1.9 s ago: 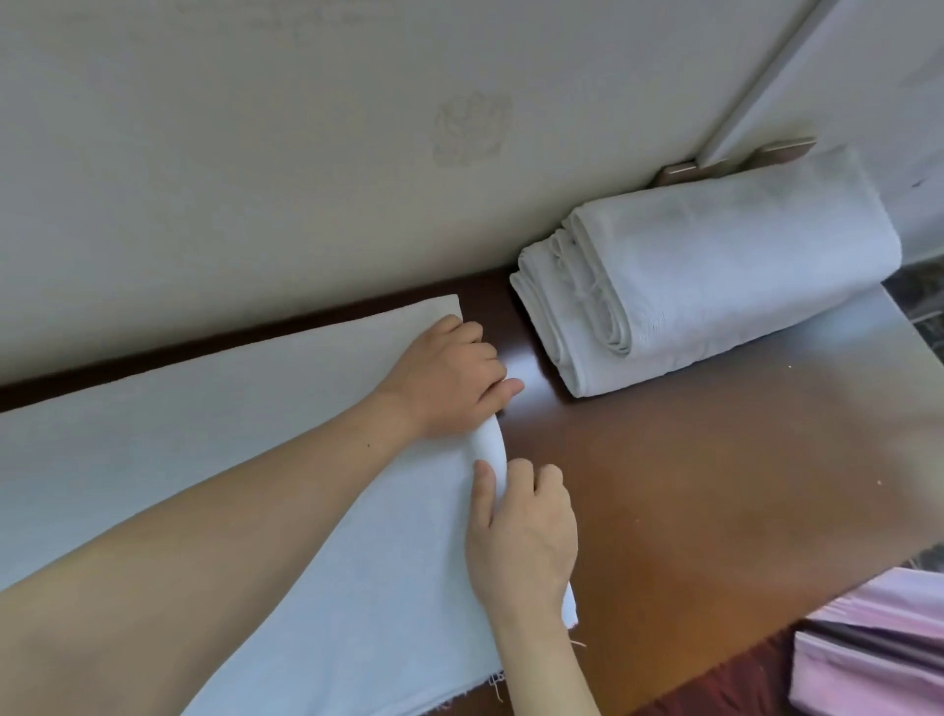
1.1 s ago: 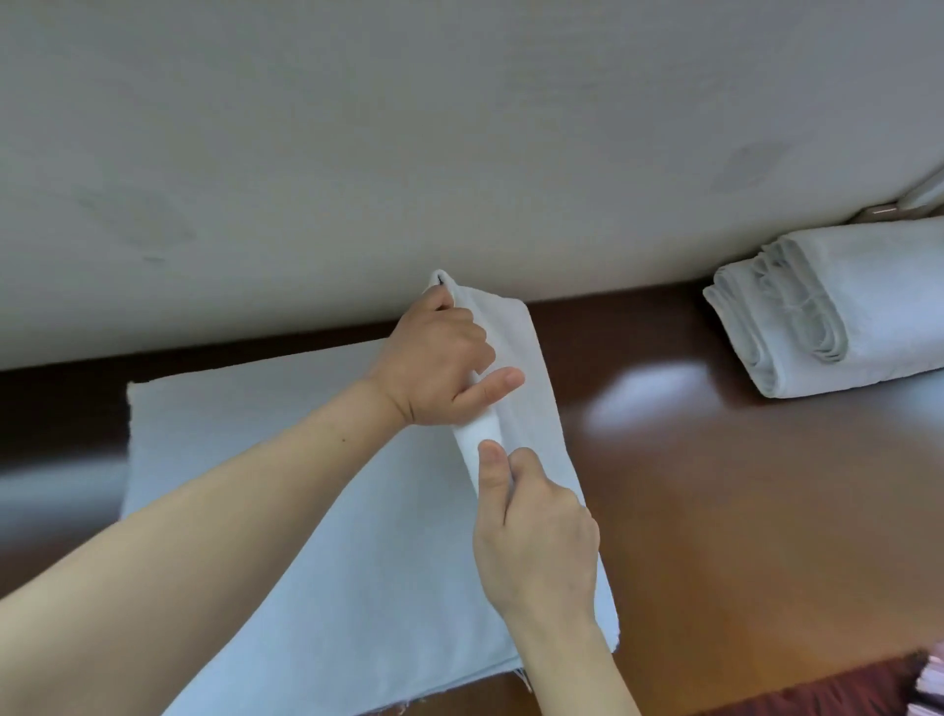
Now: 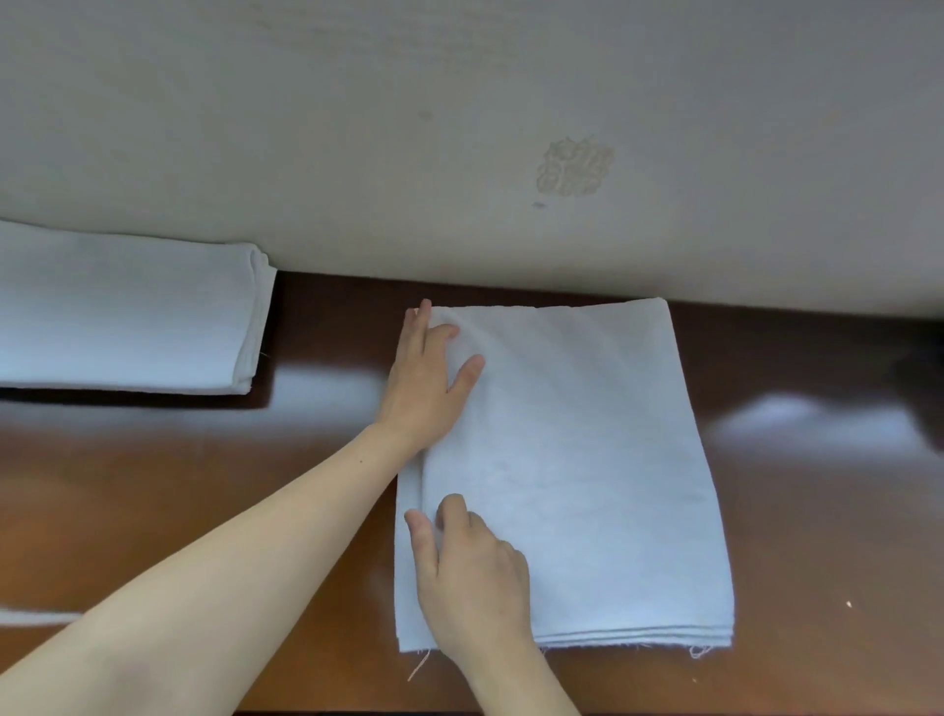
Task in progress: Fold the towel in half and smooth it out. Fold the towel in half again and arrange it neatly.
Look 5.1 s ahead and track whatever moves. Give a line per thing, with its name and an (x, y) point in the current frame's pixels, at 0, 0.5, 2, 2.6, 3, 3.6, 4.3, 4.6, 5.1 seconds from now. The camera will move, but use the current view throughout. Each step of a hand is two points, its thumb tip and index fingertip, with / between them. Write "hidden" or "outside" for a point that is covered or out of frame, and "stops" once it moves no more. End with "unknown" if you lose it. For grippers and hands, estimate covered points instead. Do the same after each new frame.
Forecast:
white frayed-edge towel: (561, 465) (554, 460) (551, 479) (538, 467) (537, 464) (544, 472) (550, 475) (556, 479) (578, 478)
left hand: (473, 356)/(455, 330) (443, 397)/(420, 396) (413, 390)/(402, 396) (484, 434)/(474, 383) (505, 458)/(488, 404) (515, 473)/(495, 415) (589, 656)/(574, 556) (604, 660)/(582, 553) (547, 586)/(559, 529)
right hand: (415, 523)/(433, 520) (487, 496)/(498, 495) (424, 658)/(400, 621) (534, 452)/(542, 401) (548, 439)/(551, 387) (566, 450)/(565, 396) (660, 525)/(653, 481) (681, 500)/(668, 471) (714, 489)/(686, 479)

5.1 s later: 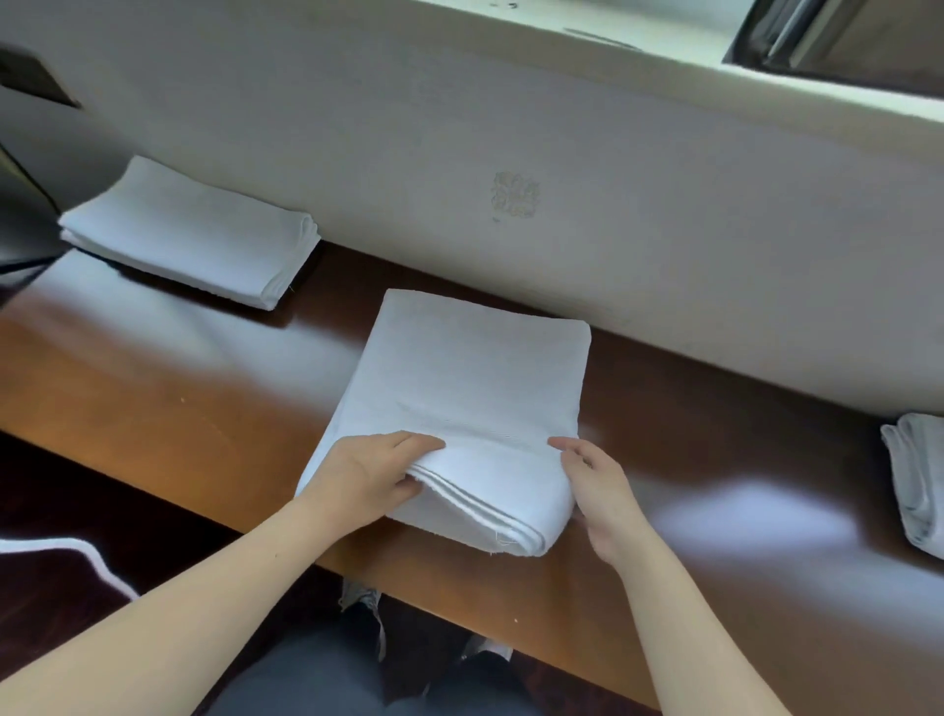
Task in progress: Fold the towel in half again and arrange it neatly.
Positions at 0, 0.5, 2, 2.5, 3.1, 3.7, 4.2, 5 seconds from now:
white frayed-edge towel: (460, 413) (455, 401) (471, 365) (459, 358) (475, 360) (482, 344) stops
left hand: (413, 486)/(434, 445) (441, 413)/(453, 403) (447, 393)/(430, 395) (447, 325)/(439, 331) (384, 335)/(371, 326) (399, 248)/(393, 252) (407, 267)/(399, 275) (404, 306)/(403, 300)
right hand: (566, 456)/(546, 442) (453, 524)/(470, 422) (530, 418)/(549, 335) (563, 339)/(561, 334) (583, 342)/(576, 348) (595, 337)/(584, 355) (598, 337)/(590, 363) (599, 336)/(585, 358)

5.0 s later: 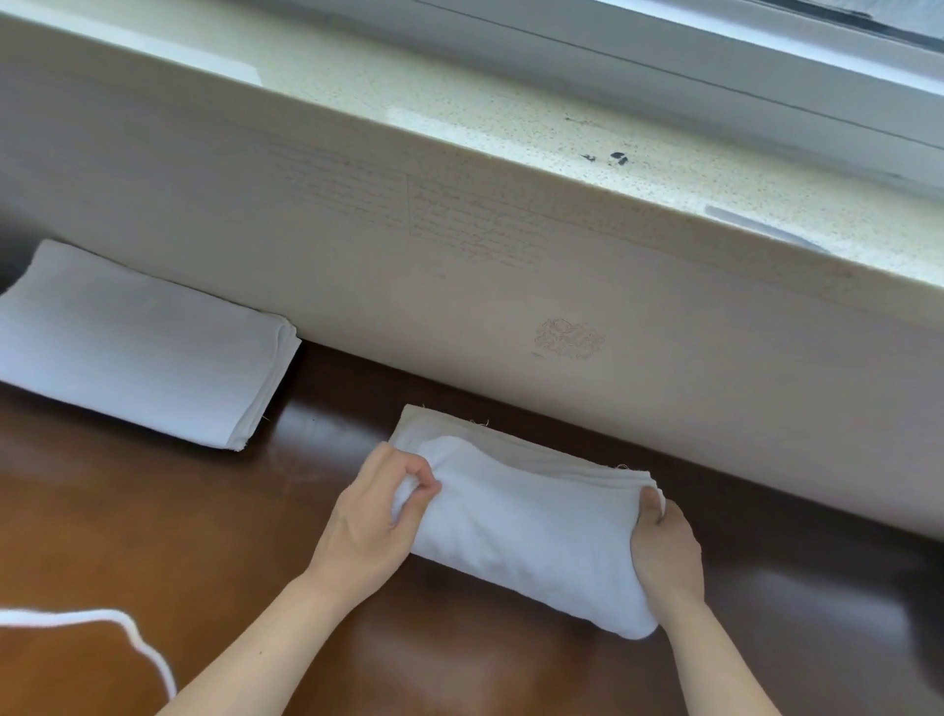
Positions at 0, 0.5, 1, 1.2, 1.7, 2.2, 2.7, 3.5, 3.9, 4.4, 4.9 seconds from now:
white frayed-edge towel: (524, 527) (519, 523) (521, 509) (524, 504) (514, 507) (517, 511) (511, 514) (445, 555) (462, 537) (441, 642) (433, 600)
left hand: (426, 484)/(427, 486) (416, 450)/(405, 435) (414, 422)/(420, 422) (421, 409)/(431, 410) (483, 423)/(489, 415) (548, 466)/(542, 423) (547, 477)/(502, 447) (479, 537)/(422, 481) (463, 590)/(426, 530) (434, 597)/(428, 552) (423, 533)/(417, 501)
right hand: (660, 488)/(639, 506) (651, 482)/(633, 499) (661, 482)/(644, 498) (662, 482)/(643, 504) (661, 481)/(662, 510) (657, 482)/(649, 507) (635, 478)/(636, 499) (503, 575)/(501, 456) (542, 586)/(549, 552) (491, 620)/(520, 585) (504, 576)/(528, 539)

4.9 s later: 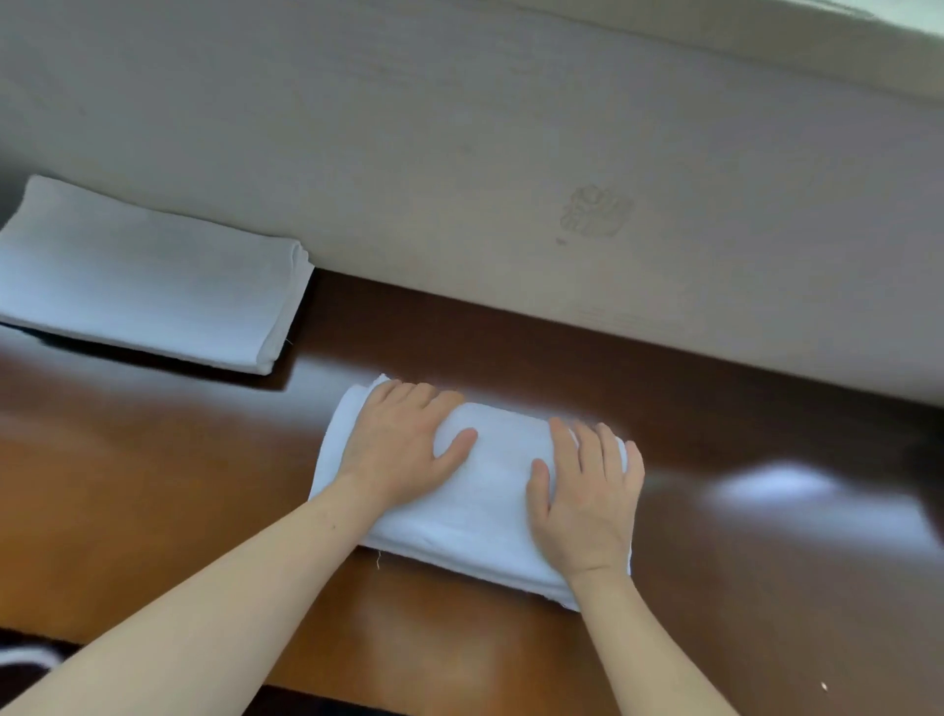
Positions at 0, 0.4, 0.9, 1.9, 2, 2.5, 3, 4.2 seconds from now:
white frayed-edge towel: (479, 490) (479, 483) (487, 498) (475, 483) (470, 485) (445, 548) (419, 557) (130, 265)
left hand: (464, 428)/(452, 405) (471, 401)/(456, 400) (472, 455)/(465, 403) (474, 474)/(457, 421) (460, 474)/(452, 426) (415, 538)/(385, 499) (372, 416)/(343, 382) (46, 139)/(46, 158)
right hand: (548, 459)/(565, 428) (544, 453)/(564, 423) (579, 442)/(592, 441) (520, 480)/(530, 494) (518, 483)/(534, 493) (477, 506)/(487, 490) (518, 516)/(532, 535) (228, 180)/(278, 209)

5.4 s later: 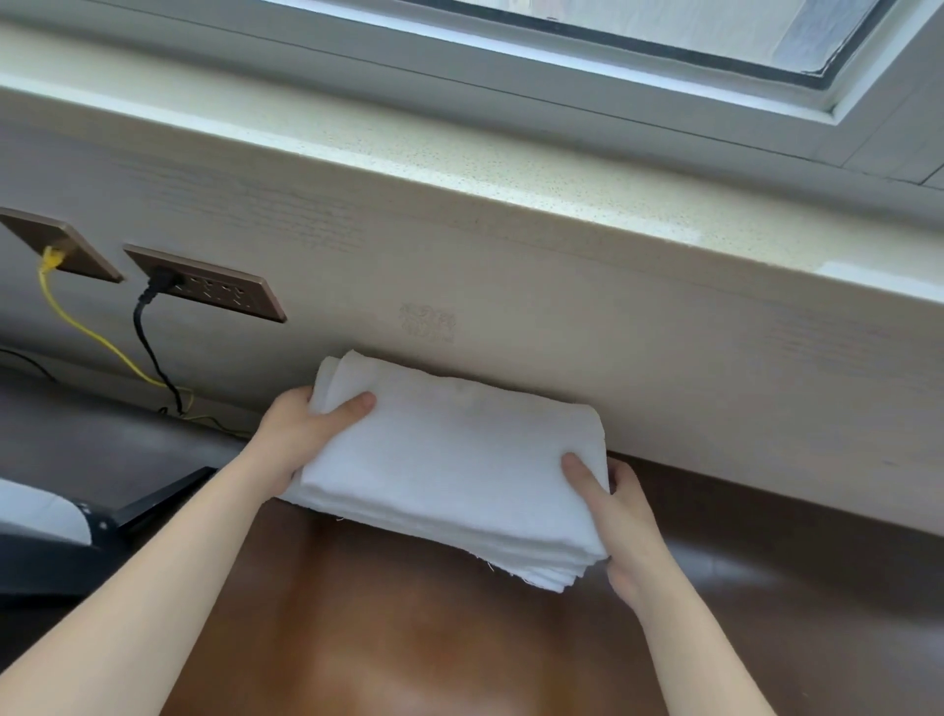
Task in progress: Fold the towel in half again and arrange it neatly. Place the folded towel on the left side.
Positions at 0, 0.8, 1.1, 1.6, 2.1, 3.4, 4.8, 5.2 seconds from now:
white frayed-edge towel: (457, 458) (446, 484) (460, 486) (443, 459) (453, 475) (448, 460) (427, 432) (427, 432)
left hand: (374, 390)/(355, 400) (256, 476)/(309, 449) (367, 450)/(326, 426) (304, 386)/(297, 398) (373, 386)/(349, 396) (461, 440)/(461, 398) (510, 539)/(482, 482) outside/(931, 680)
right hand: (564, 456)/(582, 456) (598, 570)/(564, 517) (593, 524)/(584, 488) (575, 462)/(594, 455) (564, 450)/(592, 476) (480, 454)/(494, 414) (604, 558)/(620, 500) outside

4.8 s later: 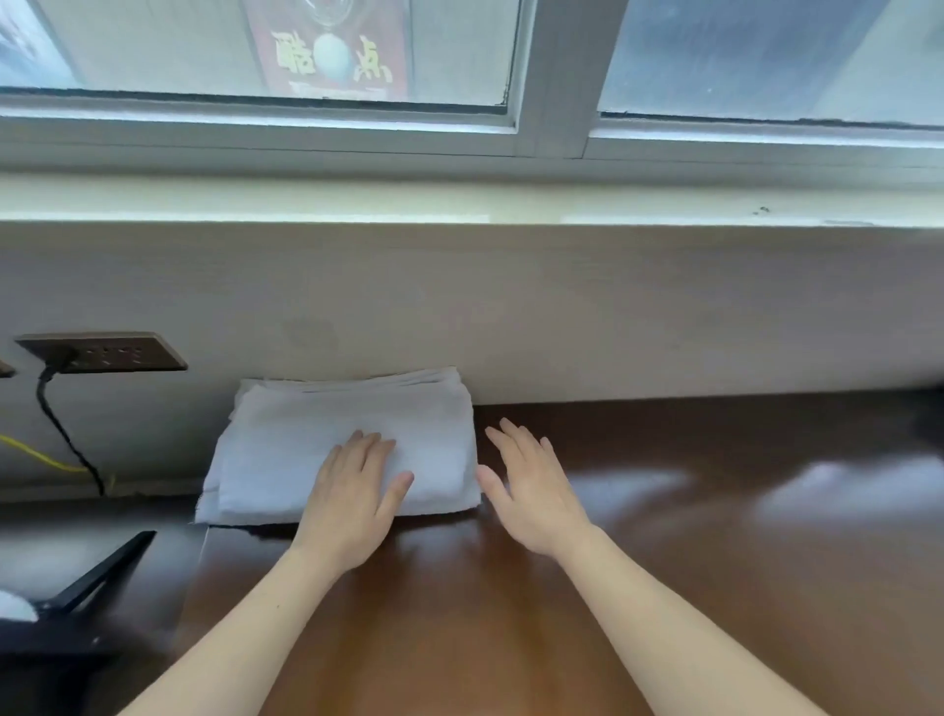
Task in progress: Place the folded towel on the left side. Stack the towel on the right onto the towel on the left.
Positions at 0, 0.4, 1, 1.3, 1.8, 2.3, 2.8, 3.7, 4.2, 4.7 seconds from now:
white folded towel: hidden outside outside outside outside outside outside outside outside (698, 653)
left hand: (406, 470)/(389, 447) (754, 510)/(677, 457) outside outside outside outside outside outside outside outside
right hand: (481, 463)/(490, 423) (806, 530)/(799, 474) outside outside outside outside outside outside outside (769, 498)/(759, 501)

